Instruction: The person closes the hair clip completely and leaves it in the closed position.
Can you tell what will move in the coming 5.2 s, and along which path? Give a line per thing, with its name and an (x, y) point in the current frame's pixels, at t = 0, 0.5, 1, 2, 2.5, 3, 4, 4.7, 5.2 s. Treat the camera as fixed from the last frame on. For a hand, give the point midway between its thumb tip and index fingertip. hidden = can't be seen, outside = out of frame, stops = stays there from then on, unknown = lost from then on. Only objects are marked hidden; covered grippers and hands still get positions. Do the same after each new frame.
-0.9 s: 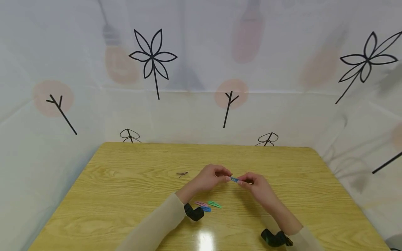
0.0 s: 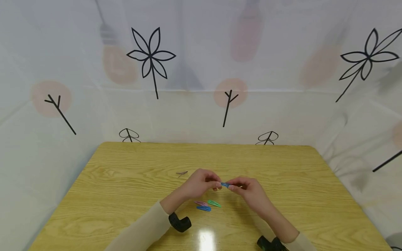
blue snap hair clip: (225, 185) (223, 188) (223, 191) (218, 194) (215, 197) stops
left hand: (227, 186) (225, 189) (225, 192) (220, 196) (217, 199) (217, 198) (213, 188) (211, 177) (211, 177)
right hand: (233, 187) (231, 190) (231, 193) (226, 196) (222, 198) (223, 199) (226, 189) (218, 174) (216, 176)

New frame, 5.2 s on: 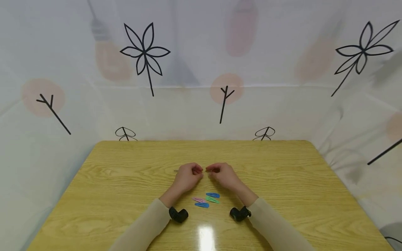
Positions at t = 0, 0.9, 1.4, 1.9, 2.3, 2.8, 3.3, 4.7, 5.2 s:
yellow snap hair clip: (204, 172) (206, 172) (207, 174) (209, 176) (210, 177) (210, 177) (211, 178) (210, 181) (210, 183)
left hand: (208, 174) (209, 174) (211, 176) (212, 178) (213, 179) (213, 179) (212, 180) (212, 183) (212, 185)
right hand: (214, 172) (214, 173) (217, 174) (218, 177) (218, 178) (219, 178) (218, 177) (220, 184) (220, 185)

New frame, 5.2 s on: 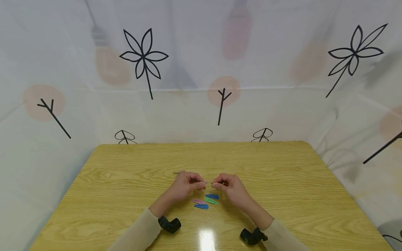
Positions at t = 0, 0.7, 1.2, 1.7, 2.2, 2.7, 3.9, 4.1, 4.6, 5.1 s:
left hand: (210, 186) (211, 185) (211, 189) (211, 191) (211, 191) (211, 189) (180, 171) (180, 172) (180, 175) (182, 176)
right hand: (218, 186) (218, 185) (217, 188) (217, 191) (217, 190) (220, 186) (198, 170) (193, 169) (189, 172) (189, 175)

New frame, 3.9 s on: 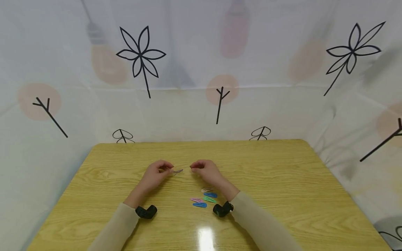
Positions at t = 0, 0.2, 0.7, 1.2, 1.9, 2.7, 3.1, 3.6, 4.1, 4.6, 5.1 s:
purple snap hair clip: (177, 172) (177, 172) (177, 172) (177, 174) (179, 171) (182, 170) (185, 173) (188, 176) (190, 178) (190, 180) (191, 182)
left hand: (178, 170) (178, 171) (178, 174) (180, 175) (181, 172) (183, 172) (187, 173) (190, 177) (190, 179) (191, 181) (193, 184)
right hand: (196, 169) (191, 168) (187, 171) (187, 174) (188, 171) (191, 171) (194, 174) (198, 178) (198, 179) stops

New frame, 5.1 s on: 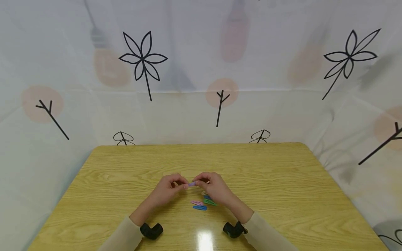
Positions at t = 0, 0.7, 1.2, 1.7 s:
purple snap hair clip: (192, 184) (192, 191) (193, 194) (193, 194)
left hand: (194, 186) (194, 194) stops
right hand: (199, 184) (200, 191) stops

